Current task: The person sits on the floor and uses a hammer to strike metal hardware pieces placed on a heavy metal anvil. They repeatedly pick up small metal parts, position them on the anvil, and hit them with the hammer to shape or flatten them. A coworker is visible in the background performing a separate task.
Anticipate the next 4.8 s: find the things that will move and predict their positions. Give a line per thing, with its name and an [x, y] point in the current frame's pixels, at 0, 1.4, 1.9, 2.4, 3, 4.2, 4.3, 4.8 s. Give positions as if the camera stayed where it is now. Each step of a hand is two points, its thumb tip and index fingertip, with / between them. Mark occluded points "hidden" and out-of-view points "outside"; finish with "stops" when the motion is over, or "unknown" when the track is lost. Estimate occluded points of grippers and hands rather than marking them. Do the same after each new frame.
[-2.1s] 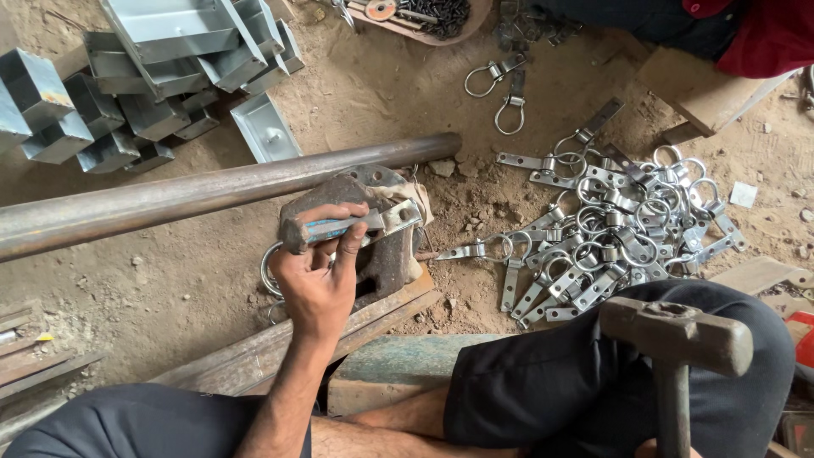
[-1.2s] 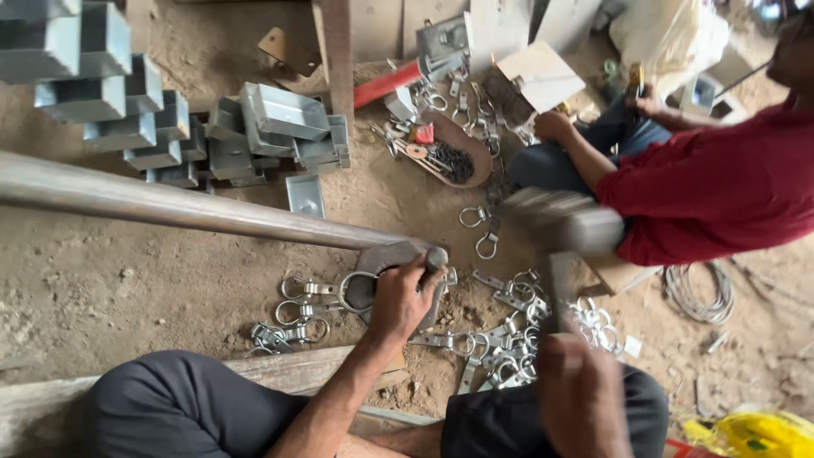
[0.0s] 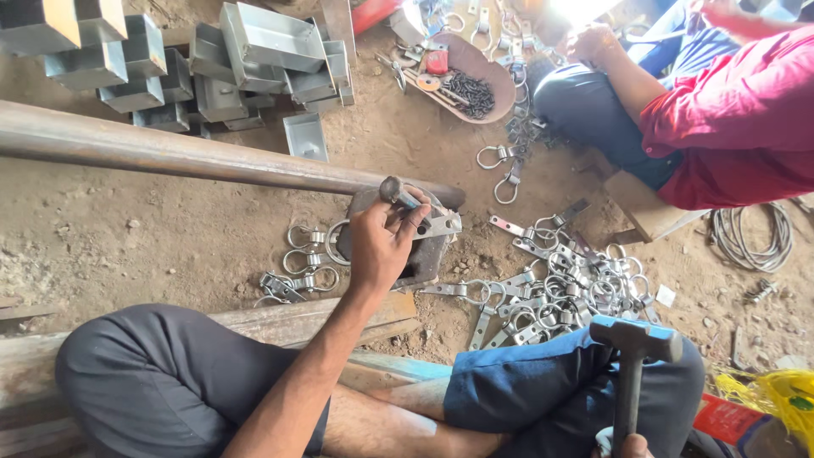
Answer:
small steel sledge hammer: [632, 363] [477, 205] [641, 386] [641, 373] [563, 313] [768, 320] [643, 340] [618, 374]
steel chisel punch: [403, 197] [426, 211] [396, 193] [403, 196] [423, 200] [398, 190] stops
left hand: [424, 207]/[423, 202] [434, 222]/[429, 217] [418, 202]/[414, 195] [424, 207]/[421, 200] [438, 213]/[430, 208] [418, 201]/[416, 197] stops
right hand: [632, 419]/[601, 427] [499, 291]/[500, 312] [655, 433]/[623, 438] [619, 420]/[601, 421] [571, 390]/[561, 377] [786, 417]/[740, 414] [711, 410]/[681, 413] [627, 413]/[610, 420]

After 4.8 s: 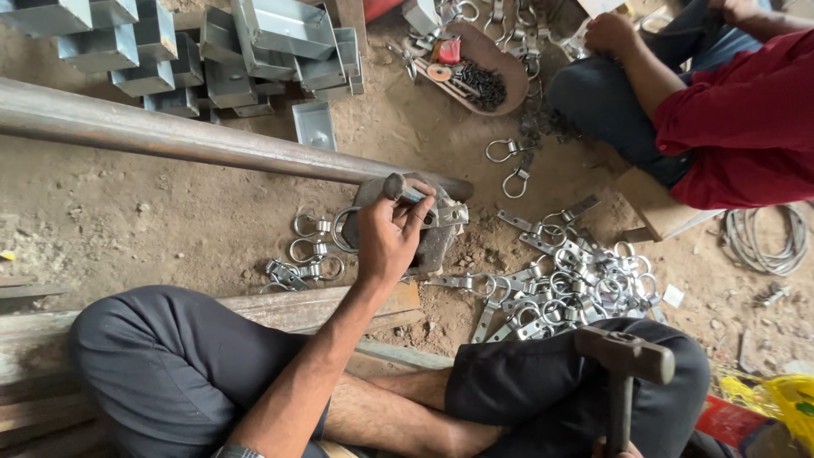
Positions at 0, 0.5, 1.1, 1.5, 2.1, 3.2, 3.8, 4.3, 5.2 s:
small steel sledge hammer: [621, 379] [613, 382] [553, 280] [491, 205] [671, 397] [659, 400] [656, 396] [644, 384] [486, 187]
steel chisel punch: [406, 191] [422, 193] [439, 204] [446, 208] [416, 165] [418, 180] [416, 180] [435, 181] [454, 198]
left hand: [427, 199]/[427, 195] [441, 201]/[438, 200] [450, 207]/[444, 200] [454, 208]/[449, 193] [436, 179]/[431, 173] [441, 192]/[438, 187] [440, 192]/[435, 187] [450, 190]/[441, 188] [463, 198]/[457, 199]
right hand: [628, 419]/[611, 425] [617, 431]/[600, 437] [566, 327]/[552, 341] [528, 246]/[525, 253] [673, 449]/[652, 438] [674, 448]/[632, 445] [673, 441]/[627, 442] [653, 424]/[636, 419] [501, 236]/[506, 263]

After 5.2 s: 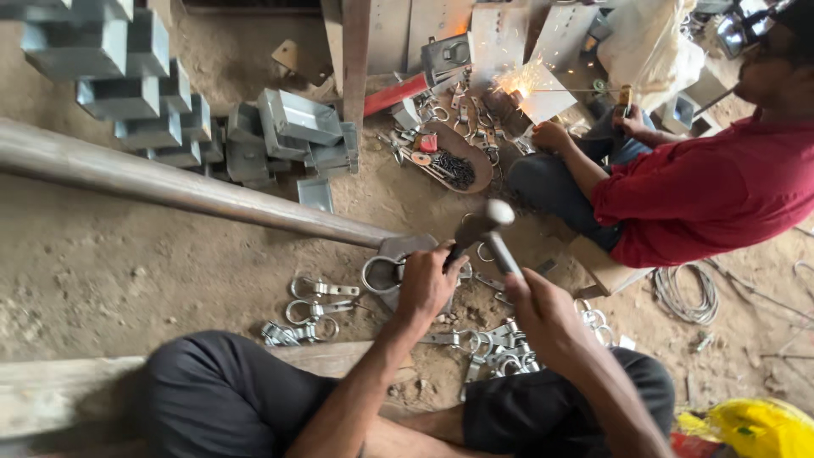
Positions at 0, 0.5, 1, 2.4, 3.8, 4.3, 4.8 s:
small steel sledge hammer: [495, 242] [620, 242] [615, 443] [599, 309] [597, 419] [558, 313] [523, 286]
steel chisel punch: [454, 254] [448, 239] [424, 232] [443, 244] [446, 260] stops
left hand: [462, 255]/[456, 256] [458, 251]/[448, 255] [442, 241]/[438, 240] [453, 256]/[444, 257] [456, 268]/[451, 259] [452, 271]/[450, 264] [457, 267]/[453, 263]
right hand: [510, 276]/[511, 298] [616, 306]/[595, 309] outside [599, 397]/[603, 369] [618, 457]/outside [566, 354]/[551, 375] [530, 340]/[512, 353]

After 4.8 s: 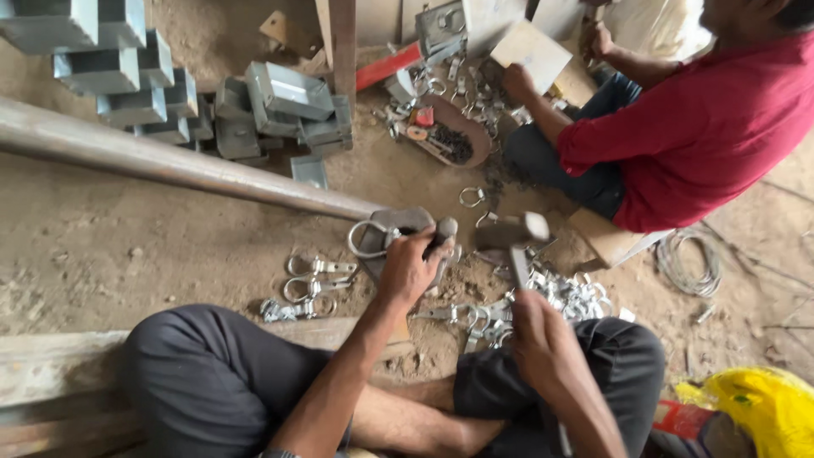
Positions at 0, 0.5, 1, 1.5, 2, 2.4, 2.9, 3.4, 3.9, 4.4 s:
small steel sledge hammer: [518, 257] [631, 400] [615, 391] [543, 337] [487, 236] [601, 374] [598, 375] [542, 342] [481, 257] [597, 392]
steel chisel punch: [440, 237] [428, 221] [433, 224] [443, 233] [439, 232] [425, 224] [431, 228] [440, 248] [446, 244] [409, 216]
left hand: [451, 242]/[447, 238] [443, 233]/[442, 229] [449, 234]/[447, 232] [459, 243]/[457, 233] [450, 243]/[445, 238] [438, 233]/[439, 231] [450, 239]/[447, 238] [449, 253]/[448, 240] [449, 254]/[449, 238] [429, 225]/[429, 222]
right hand: [525, 310]/[509, 324] [628, 436]/[604, 439] [627, 428]/[598, 444] [556, 375]/[543, 387] [514, 278]/[514, 297] [593, 426]/[581, 414] [616, 415]/[583, 429] [546, 382]/[541, 387] [507, 314]/[513, 307] [607, 430]/[588, 427]

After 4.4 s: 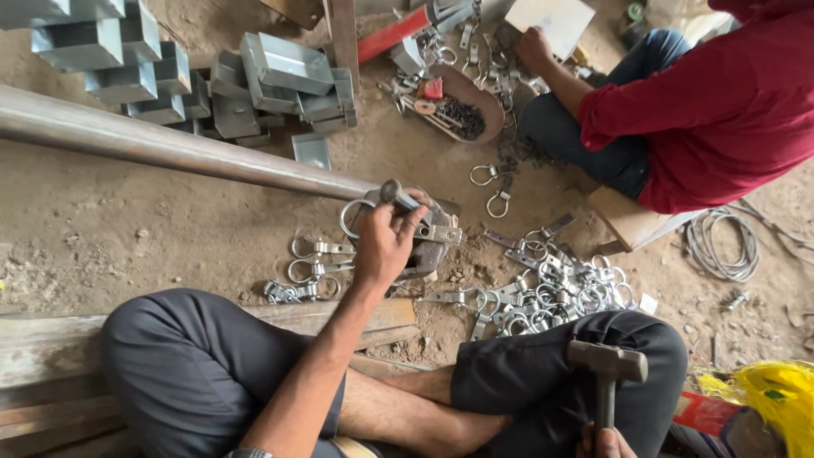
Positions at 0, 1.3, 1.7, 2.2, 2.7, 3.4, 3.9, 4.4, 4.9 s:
small steel sledge hammer: [605, 383] outside [520, 209] [543, 232] [578, 322] [543, 303] outside [567, 317] [576, 334]
steel chisel punch: [402, 198] [447, 209] [447, 205] [432, 199] [416, 204] [435, 213] [441, 218] [423, 238] hidden
left hand: [423, 208]/[424, 205] [448, 214]/[445, 209] [452, 217]/[446, 216] [443, 213]/[439, 210] [435, 216]/[436, 213] [450, 223]/[449, 212] [444, 219]/[445, 211] [433, 250]/[430, 243] outside
right hand: [614, 423]/[594, 419] [619, 287]/[605, 284] [530, 256]/[512, 289] [549, 304]/[525, 325] [583, 358]/[555, 381] [547, 346]/[530, 360] [679, 298]/[622, 290] [578, 366]/[555, 392] [584, 367]/[560, 399]

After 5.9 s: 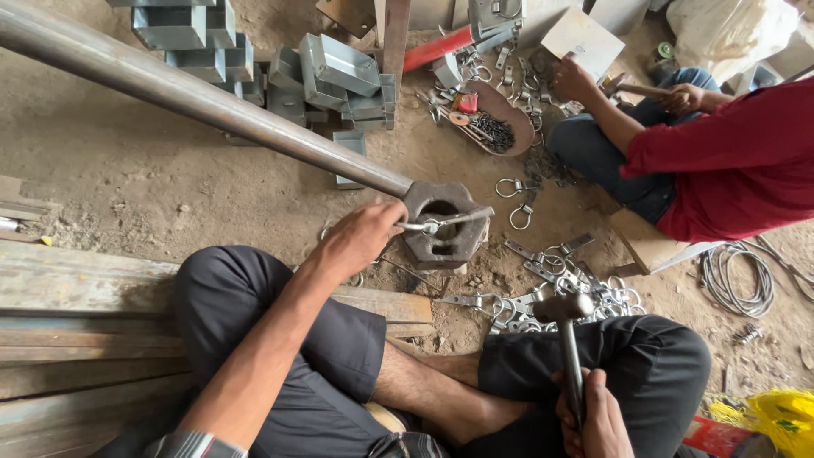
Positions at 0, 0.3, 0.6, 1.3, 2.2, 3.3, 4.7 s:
small steel sledge hammer: [566, 331] [561, 317] [601, 230] [547, 184] [697, 133] [467, 231] [494, 193]
steel strap with ring: [436, 224] [420, 228] [416, 228] [417, 224] [421, 236] [414, 233] [413, 237]
left hand: [393, 229]/[393, 225] [382, 232]/[386, 232] [377, 227]/[384, 228] [378, 219]/[383, 225] [403, 265]/[416, 255] [407, 260]/[409, 252] [377, 228]/[381, 240]
right hand: [599, 364]/[555, 375] [563, 356]/[548, 370] [592, 294]/[571, 309] [556, 226]/[535, 253] [637, 224]/[599, 226] [483, 257]/[481, 289] [512, 239]/[509, 265]

